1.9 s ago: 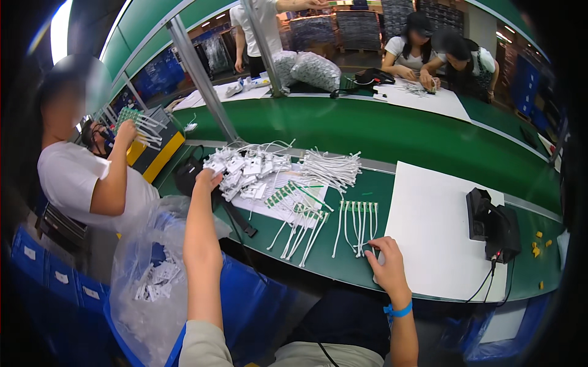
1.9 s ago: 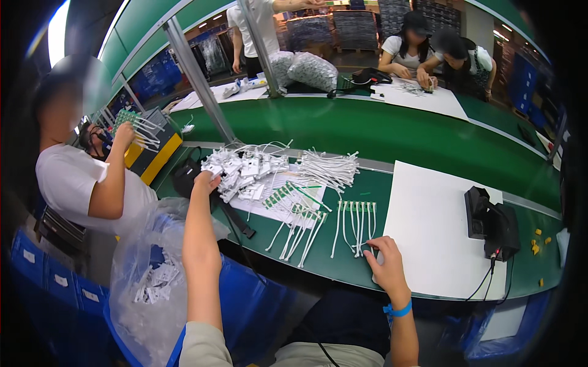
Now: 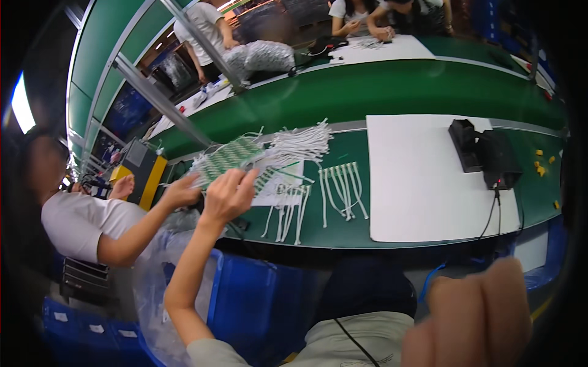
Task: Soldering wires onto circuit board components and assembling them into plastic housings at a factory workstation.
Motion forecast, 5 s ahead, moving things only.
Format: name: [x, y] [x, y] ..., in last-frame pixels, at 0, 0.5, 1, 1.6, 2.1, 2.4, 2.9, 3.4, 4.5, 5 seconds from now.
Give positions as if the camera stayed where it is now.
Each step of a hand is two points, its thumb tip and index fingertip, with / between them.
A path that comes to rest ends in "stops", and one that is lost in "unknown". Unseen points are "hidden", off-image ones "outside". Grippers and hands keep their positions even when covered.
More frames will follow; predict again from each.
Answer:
large green circuit board panel with wires: [228, 160] [228, 160] [271, 182] [275, 177] [277, 179] [269, 176] [266, 158] [284, 134] hidden hidden
left hand: [246, 183]/[254, 168] [280, 249]/[284, 240] [254, 204]/[246, 177] [265, 208]/[256, 166] [266, 207]/[257, 166] [257, 205]/[250, 163] [256, 192]/[248, 144] [266, 164]/[262, 115] unknown

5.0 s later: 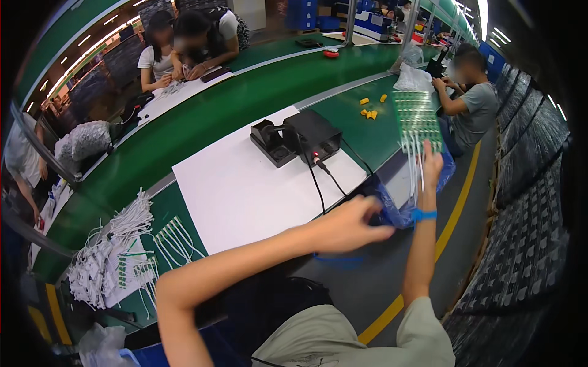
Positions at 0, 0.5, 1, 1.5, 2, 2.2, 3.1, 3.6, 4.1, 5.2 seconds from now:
large green circuit board panel with wires: [416, 122] [363, 121] [358, 123] stops
green circuit board strip with white wires: [122, 270] [122, 270] [122, 270] [122, 270] [129, 263] [119, 261] [94, 269] [98, 276] [98, 278] [98, 283]
left hand: [386, 236]/[372, 210] [224, 321]/[210, 303] [134, 314]/[132, 315] [125, 305]/[125, 305] [136, 277]/[126, 274] [124, 271]/[119, 270] [101, 266]/[109, 271] [105, 273]/[112, 272] [104, 273]/[108, 271] [100, 268]/[110, 280]
right hand: [425, 140]/[420, 145] [380, 131]/[387, 125] [379, 147]/[379, 145] [198, 305]/[208, 302] [130, 318]/[136, 313] [110, 291]/[115, 288] [98, 248]/[102, 249] [95, 259]/[108, 264] [97, 260]/[106, 268] [97, 262]/[110, 270]

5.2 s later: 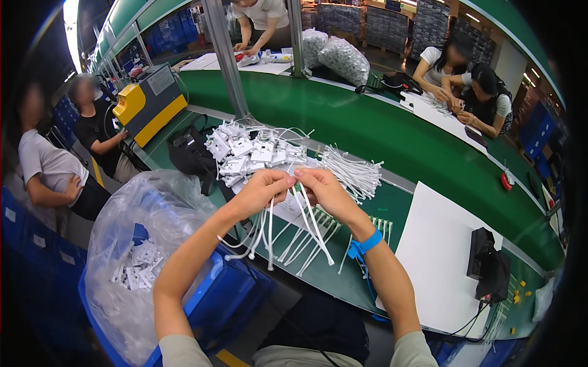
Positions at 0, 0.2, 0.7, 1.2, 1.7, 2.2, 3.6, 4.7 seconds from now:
left hand: [294, 177]/[288, 195] [295, 181]/[287, 198] [298, 192]/[302, 205] [299, 194]/[297, 210] [298, 193]/[300, 209] [299, 193]/[301, 210] [369, 173]/[388, 184] [333, 181]/[354, 201]
right hand: [296, 170]/[300, 190] [300, 172]/[299, 189] [295, 182]/[295, 199] [298, 183]/[298, 200] [298, 181]/[296, 195] [300, 182]/[298, 198] [358, 218]/[365, 211] [326, 218]/[327, 210]

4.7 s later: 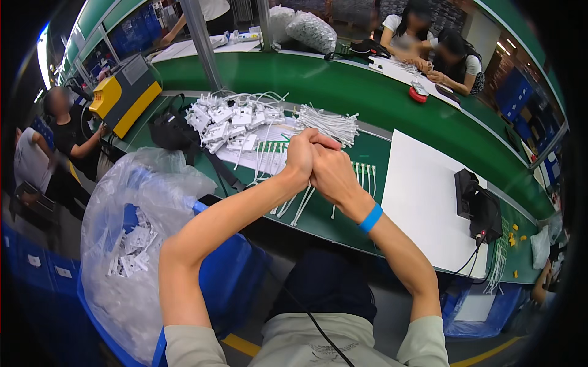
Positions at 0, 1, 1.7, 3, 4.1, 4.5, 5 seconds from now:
small circuit board with one white wire: hidden hidden [362, 155] [370, 175] [362, 174] hidden hidden
small circuit board with one white wire: hidden hidden [354, 154] [364, 173] [351, 173] hidden hidden
left hand: [313, 128]/[335, 145] [318, 133]/[343, 146] [358, 156]/[351, 170] [359, 177]/[359, 168] [349, 174]/[351, 171] [349, 154]/[362, 158] [327, 145]/[344, 156]
right hand: [311, 165]/[312, 157] [315, 162]/[315, 158] [365, 153]/[363, 170] [371, 182]/[371, 173] [358, 179]/[367, 178] [345, 183]/[351, 178] [313, 178]/[314, 166]

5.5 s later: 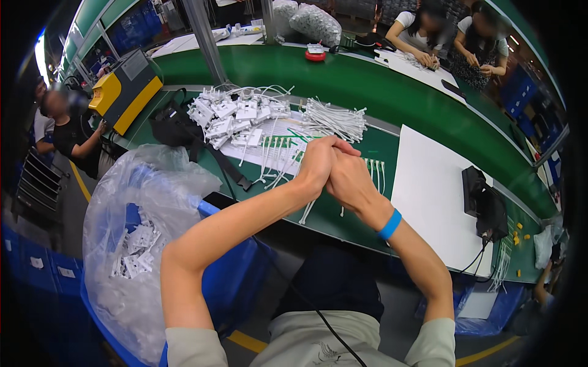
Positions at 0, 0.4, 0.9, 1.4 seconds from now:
small circuit board with one white wire: hidden hidden [379, 155] [422, 156]
left hand: [335, 143]/[351, 154] [335, 139]/[352, 150] [306, 139]/[311, 137] [278, 123]/[281, 120]
right hand: [325, 172]/[323, 161] [333, 163]/[333, 161] [380, 155]/[373, 165] [426, 155]/[411, 153]

